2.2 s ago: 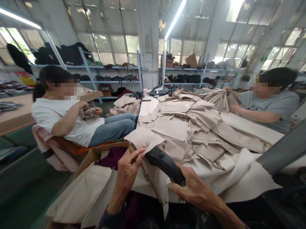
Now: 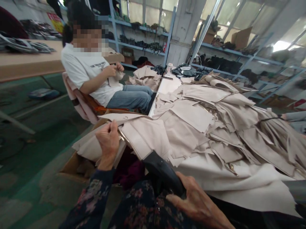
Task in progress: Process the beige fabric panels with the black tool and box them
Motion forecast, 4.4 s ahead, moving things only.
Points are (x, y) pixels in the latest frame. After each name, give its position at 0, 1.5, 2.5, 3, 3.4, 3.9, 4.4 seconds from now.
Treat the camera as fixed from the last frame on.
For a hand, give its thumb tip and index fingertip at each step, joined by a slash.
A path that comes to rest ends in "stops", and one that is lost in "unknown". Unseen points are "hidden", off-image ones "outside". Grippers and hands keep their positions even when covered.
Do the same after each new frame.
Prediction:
black handheld tool with hose: (164, 172) (224, 159) (182, 158) (172, 153) (165, 148) (174, 148) (186, 149)
beige fabric panel with zipper: (141, 134) hidden (108, 137) (108, 137) hidden hidden hidden
right hand: (171, 195)/(171, 186) (222, 173)/(225, 178) (184, 175)/(183, 169) unknown

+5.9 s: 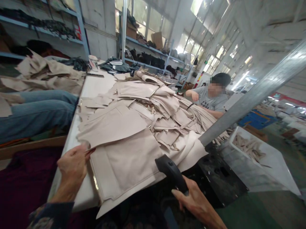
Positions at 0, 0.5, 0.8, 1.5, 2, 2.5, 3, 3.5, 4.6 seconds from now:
black handheld tool with hose: (172, 172) (173, 150) (167, 145) (147, 127) (171, 139) (141, 168) (135, 167) (129, 155) (71, 161)
beige fabric panel with zipper: hidden (124, 152) (115, 147) (104, 141) (68, 124) (95, 143) (95, 142) (92, 142) (96, 137)
right hand: (172, 189)/(174, 189) (170, 162)/(175, 170) unknown

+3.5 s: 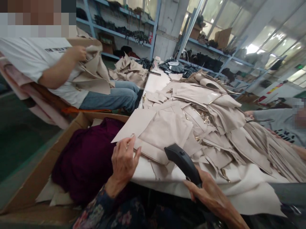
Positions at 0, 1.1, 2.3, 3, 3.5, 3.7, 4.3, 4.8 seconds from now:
black handheld tool with hose: (183, 162) (144, 145) (161, 157) (163, 149) (156, 162) (155, 152) (170, 174) (162, 152)
beige fabric panel with zipper: (154, 134) (158, 131) (162, 133) (159, 132) (157, 133) (155, 131) (158, 139) (158, 133)
left hand: (139, 150)/(138, 141) (130, 145)/(131, 142) (151, 169)/(153, 160) (149, 169)/(154, 160) (136, 157)/(139, 149) (137, 159)/(142, 155) (145, 171)/(151, 167) (148, 171)/(152, 166)
right hand: (185, 181)/(187, 181) (148, 164)/(151, 162) (162, 171)/(167, 170) (162, 163)/(168, 162) (158, 179)/(163, 172) (157, 168)/(164, 165) (170, 194)/(175, 191) (162, 167)/(167, 167)

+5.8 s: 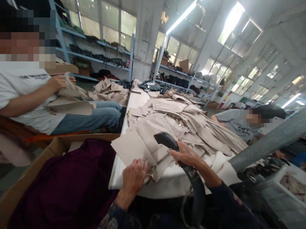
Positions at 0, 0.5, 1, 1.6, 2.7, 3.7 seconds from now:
black handheld tool with hose: (167, 142) (186, 169) (161, 166) (156, 148) (201, 167) (192, 165)
beige fabric panel with zipper: (143, 145) (150, 142) (152, 139) (148, 135) (146, 144) (146, 137)
left hand: (144, 162)/(141, 164) (142, 145)/(141, 143) (140, 147)/(138, 141) (133, 147)/(132, 144) (170, 140)/(169, 138) (139, 143)/(137, 139)
right hand: (168, 152)/(172, 153) (187, 183)/(189, 183) (167, 182)/(165, 175) (159, 163)/(161, 160) (201, 177)/(199, 177) (192, 177)/(193, 179)

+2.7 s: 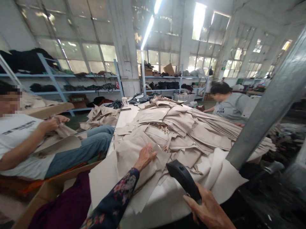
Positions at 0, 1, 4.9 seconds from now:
black handheld tool with hose: (185, 178) (171, 180) (174, 171)
beige fabric panel with zipper: (127, 165) (124, 157) (62, 208)
left hand: (154, 152)/(153, 150) (112, 168)/(113, 164) (106, 168)/(108, 167)
right hand: (184, 194)/(185, 193) (170, 198)/(175, 198) (173, 185)/(175, 186)

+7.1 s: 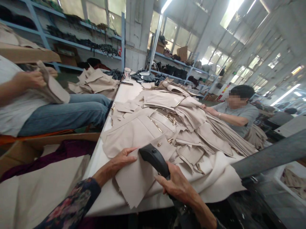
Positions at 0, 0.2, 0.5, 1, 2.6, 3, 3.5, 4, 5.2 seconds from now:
black handheld tool with hose: (155, 159) (154, 150) (161, 164) (166, 161) (159, 168) (173, 153) (184, 149) (193, 162) (173, 149)
beige fabric panel with zipper: (136, 153) (133, 153) (134, 154) (132, 153) (135, 154) (136, 155) (136, 156) (113, 141) (121, 164)
left hand: (138, 158)/(143, 150) (134, 158)/(140, 150) (133, 158)/(137, 150) (136, 160)/(142, 154) (140, 162)/(145, 154) (140, 163)/(145, 157) (139, 158)/(142, 152) (139, 150)/(144, 146) (164, 183)/(164, 180)
right hand: (156, 175)/(159, 172) (155, 168)/(159, 166) (162, 181)/(164, 178) (166, 181)/(170, 180) (161, 187)/(163, 182) (172, 169)/(174, 169) (180, 162)/(183, 163) (191, 177)/(195, 183) (172, 161)/(175, 162)

